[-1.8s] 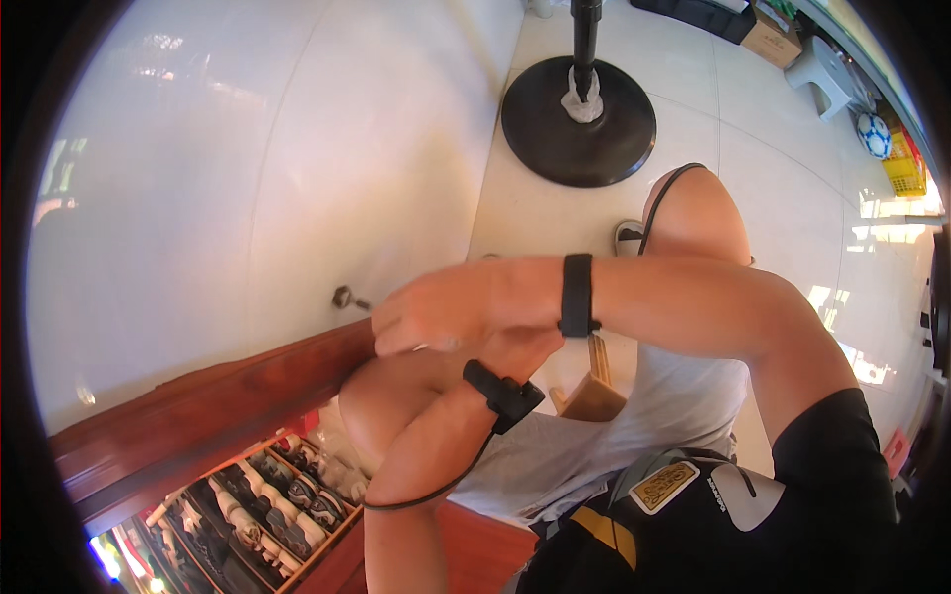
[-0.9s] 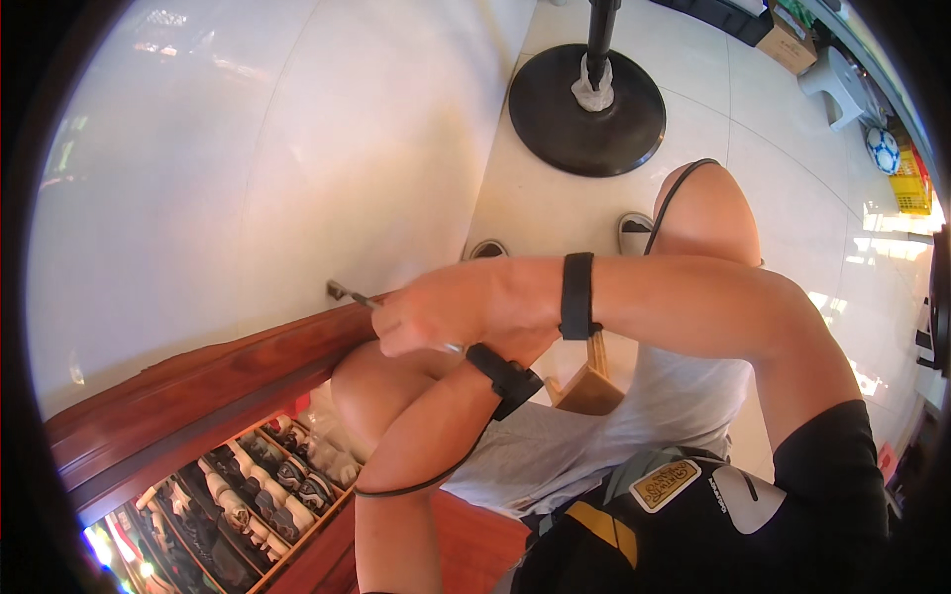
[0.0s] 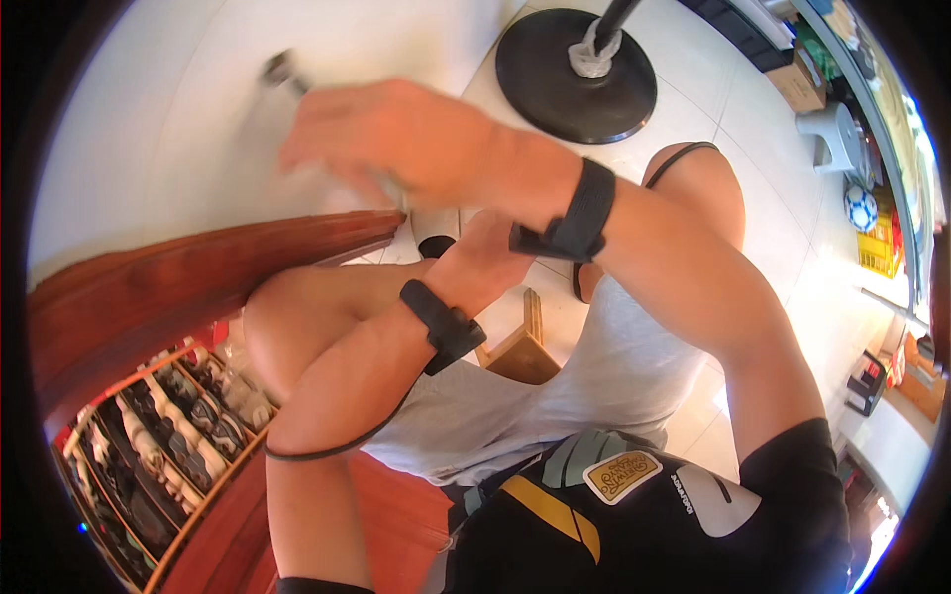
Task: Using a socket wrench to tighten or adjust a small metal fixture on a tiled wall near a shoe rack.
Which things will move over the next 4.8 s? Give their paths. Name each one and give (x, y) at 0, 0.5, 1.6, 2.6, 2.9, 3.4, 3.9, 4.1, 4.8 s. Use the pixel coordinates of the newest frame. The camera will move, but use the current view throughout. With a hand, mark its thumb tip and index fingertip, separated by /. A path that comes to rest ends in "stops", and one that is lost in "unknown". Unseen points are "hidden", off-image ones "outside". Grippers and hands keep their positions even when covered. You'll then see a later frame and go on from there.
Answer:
slim metal tool with gray-green handle: (324, 116) (374, 94) hidden outside (364, 29) (349, 92) (362, 77) (357, 94) (328, 128)
left hand: (541, 229)/(556, 218) (527, 226)/(535, 219) (358, 54)/(365, 55) (406, 54)/(409, 49) (467, 86)/(473, 90) (547, 120)/(550, 67) (550, 142)/(555, 116) (558, 141)/(557, 106) (561, 172)/(561, 131)
right hand: (341, 168)/(297, 171) (300, 128)/(305, 104) outside outside (417, 46)/(366, 19) (374, 110)/(343, 85) (380, 85)/(354, 66) (380, 107)/(349, 83) (336, 142)/(302, 122)

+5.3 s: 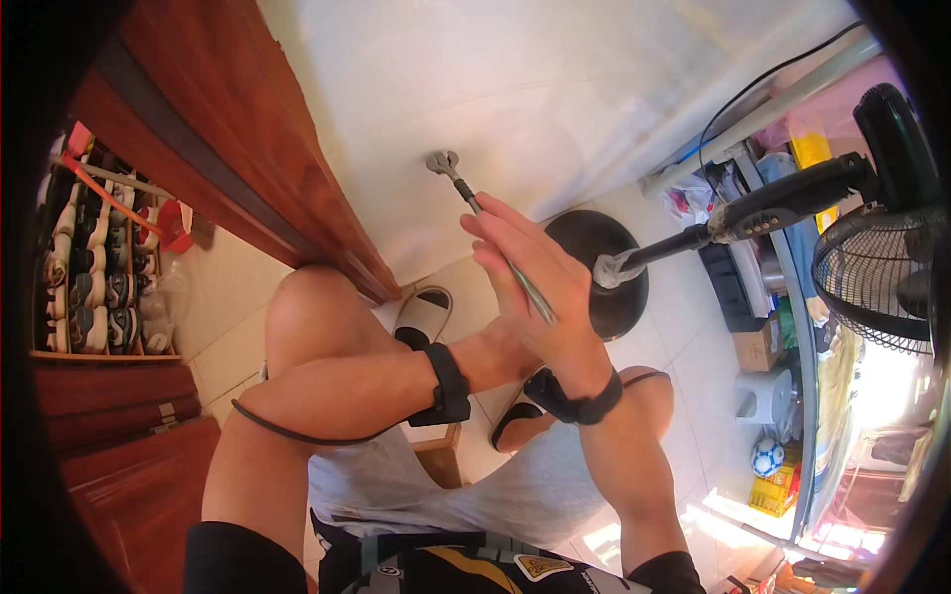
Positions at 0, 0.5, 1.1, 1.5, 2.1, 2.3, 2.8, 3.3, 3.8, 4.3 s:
slim metal tool with gray-green handle: (492, 229) (480, 231) (494, 224) (481, 230) (503, 220) (492, 220) (504, 233) (491, 242) (547, 239) (864, 439)
left hand: (560, 347)/(583, 323) (554, 348)/(569, 331) (555, 357)/(568, 337) (554, 366)/(573, 352) (532, 355)/(547, 345) (549, 355)/(567, 340) (556, 348)/(565, 339) (546, 351)/(560, 341) (483, 408)/(492, 399) (490, 467)/(488, 467)
right hand: (479, 243)/(481, 215) (473, 251)/(465, 215) (470, 261)/(477, 217) (462, 255)/(460, 220) (481, 240)/(481, 219) (476, 245)/(471, 223) (481, 255)/(470, 235) (475, 274)/(464, 252) (525, 276)/(513, 248) (745, 555)/(825, 492)

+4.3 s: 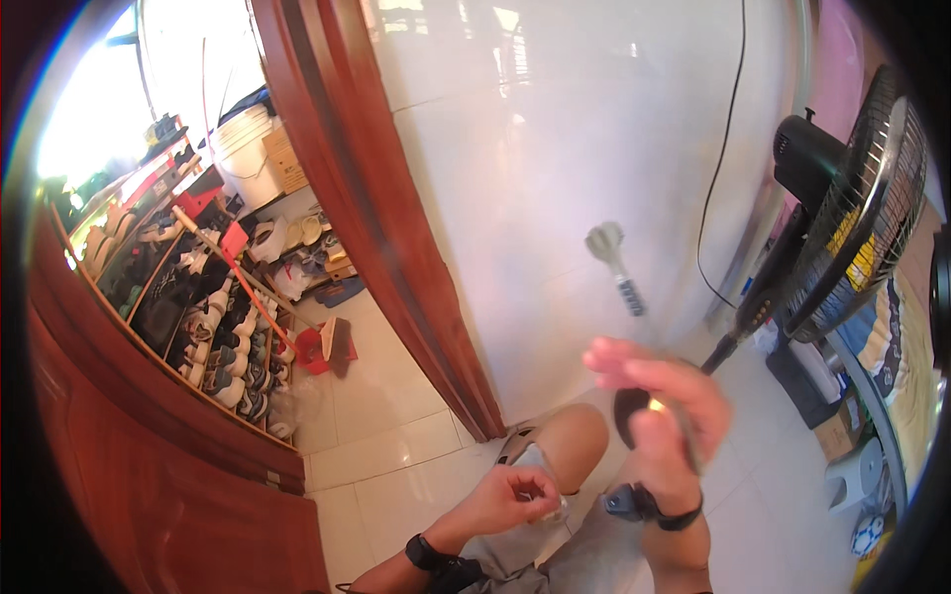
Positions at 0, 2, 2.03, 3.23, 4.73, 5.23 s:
slim metal tool with gray-green handle: (646, 339) hidden hidden (645, 356) (547, 360) (567, 364)
small crumpled white tissue: (553, 508) (454, 471) (452, 472) hidden hidden (493, 100)
left hand: (555, 504)/(553, 504) (451, 464)/(449, 457) (449, 464)/(446, 456) (464, 432)/(461, 426) (524, 266)/(533, 263) (500, 118)/(505, 102)
right hand: (624, 415)/(626, 360) (652, 406)/(643, 337) (652, 404)/(642, 335) (619, 366)/(583, 325) (524, 379)/(531, 353) (540, 385)/(552, 354)

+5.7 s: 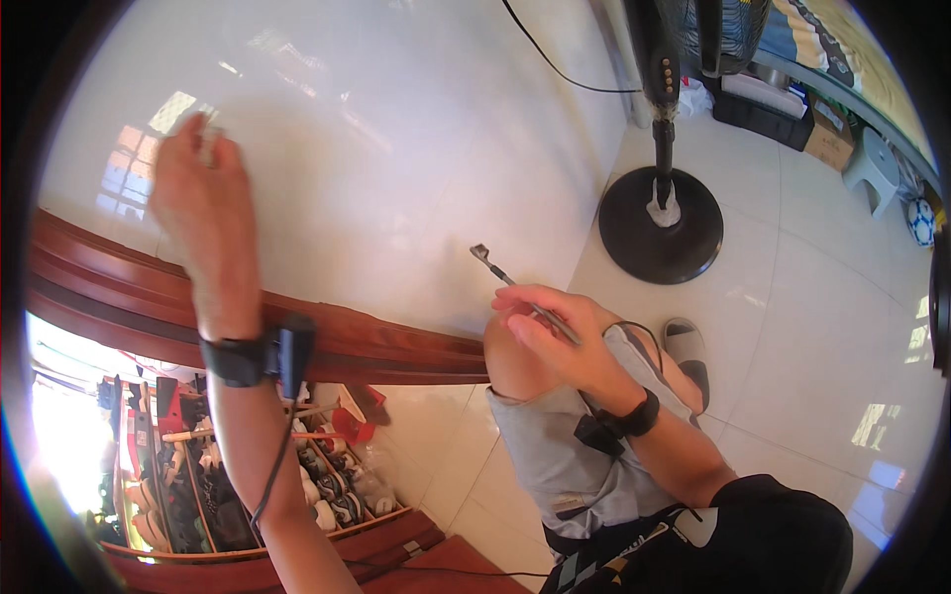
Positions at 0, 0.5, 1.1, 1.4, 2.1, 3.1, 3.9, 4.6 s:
slim metal tool with gray-green handle: (523, 294) (511, 299) (463, 268) (452, 314) (450, 352) stops
small crumpled white tissue: (207, 140) (409, 285) (478, 431) hidden hidden hidden hidden hidden
left hand: (225, 141)/(210, 120) (410, 293)/(410, 273) (473, 424)/(466, 421) (477, 422)/(472, 419) (468, 420)/(462, 417) stops
right hand: (514, 324)/(501, 293) (524, 319)/(503, 282) (468, 305)/(461, 262) (462, 343)/(453, 296) (461, 364)/(455, 322) (457, 371)/(445, 328) stops

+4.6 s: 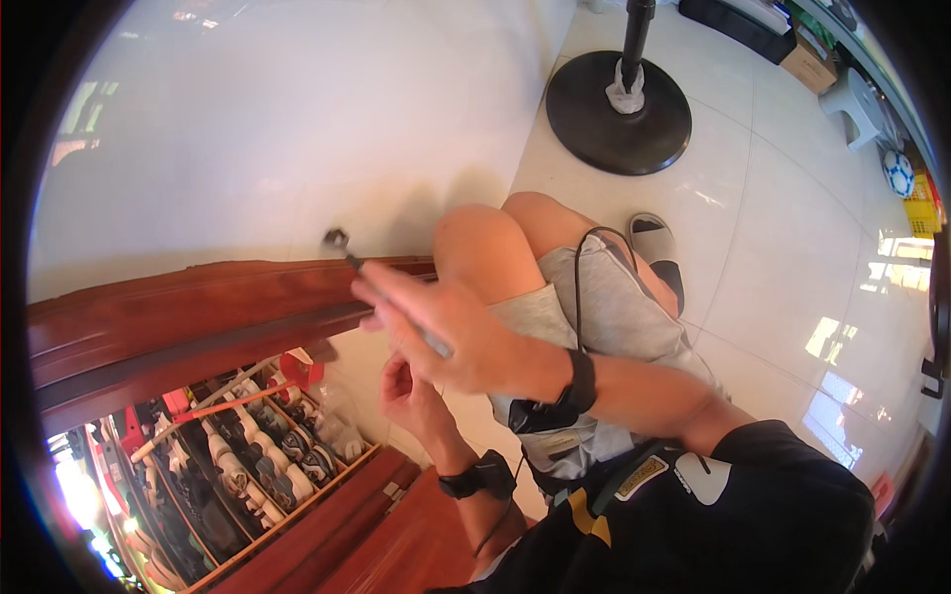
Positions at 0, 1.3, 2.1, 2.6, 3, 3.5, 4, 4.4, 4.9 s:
slim metal tool with gray-green handle: (383, 291) (511, 171) (493, 100) (432, 105) (437, 136) (432, 180) (420, 149) (412, 134) (387, 225)
small crumpled white tissue: hidden hidden hidden hidden hidden (398, 241) (358, 196) (385, 239) (417, 287)
left hand: (415, 351)/(410, 348) (346, 177)/(335, 169) (325, 174)/(334, 166) (388, 195)/(391, 182) (419, 219)/(418, 215) (411, 248)/(405, 248) (381, 205)/(373, 198) (409, 215)/(406, 210) (428, 285)/(421, 295)
right hand: (392, 307)/(373, 258) (424, 162)/(399, 161) (405, 109)/(394, 100) (422, 106)/(403, 95) (427, 131)/(412, 114) (431, 168)/(402, 165) (420, 138)/(387, 132) (422, 127)/(385, 122) (391, 226)/(361, 198)

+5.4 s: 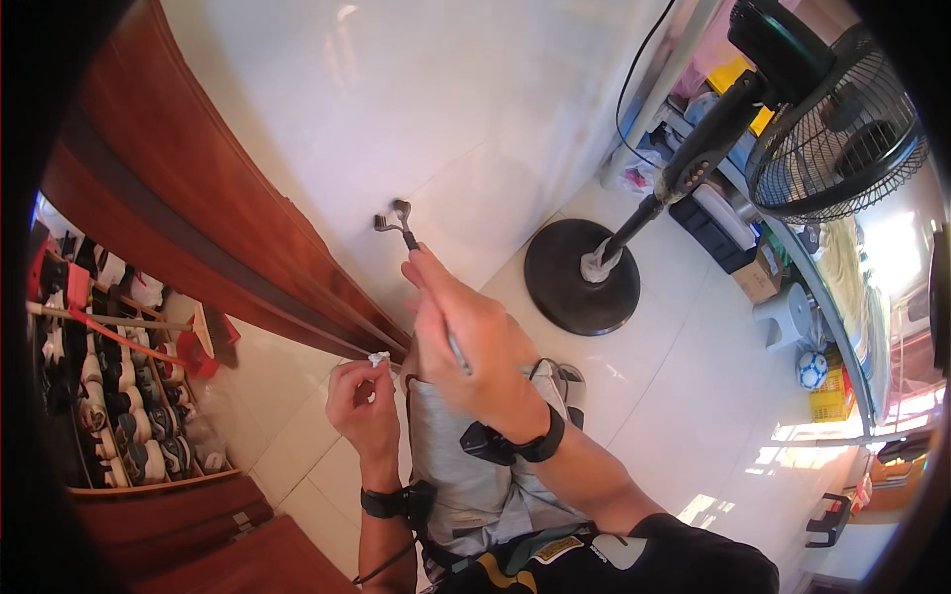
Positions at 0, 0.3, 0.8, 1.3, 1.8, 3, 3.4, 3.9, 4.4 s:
slim metal tool with gray-green handle: (428, 285) (429, 272) (394, 310) (405, 289) (376, 315) (394, 287) (407, 292) (415, 304) (395, 308)
small crumpled white tissue: (377, 361) (383, 367) (375, 368) (374, 371) hidden (356, 378) (362, 382) (364, 378) (352, 377)
left hand: (387, 364)/(380, 371) (386, 373)/(381, 378) (383, 373)/(378, 378) (376, 379)/(370, 381) (369, 381)/(364, 387) (360, 384)/(354, 389) stops
right hand: (422, 308)/(417, 262) (419, 308)/(420, 258) (409, 332)/(394, 291) (402, 331)/(393, 283) (380, 353)/(367, 313) (385, 345)/(381, 295) (403, 317)/(400, 270) (422, 321)/(406, 285) (401, 331)/(392, 283)

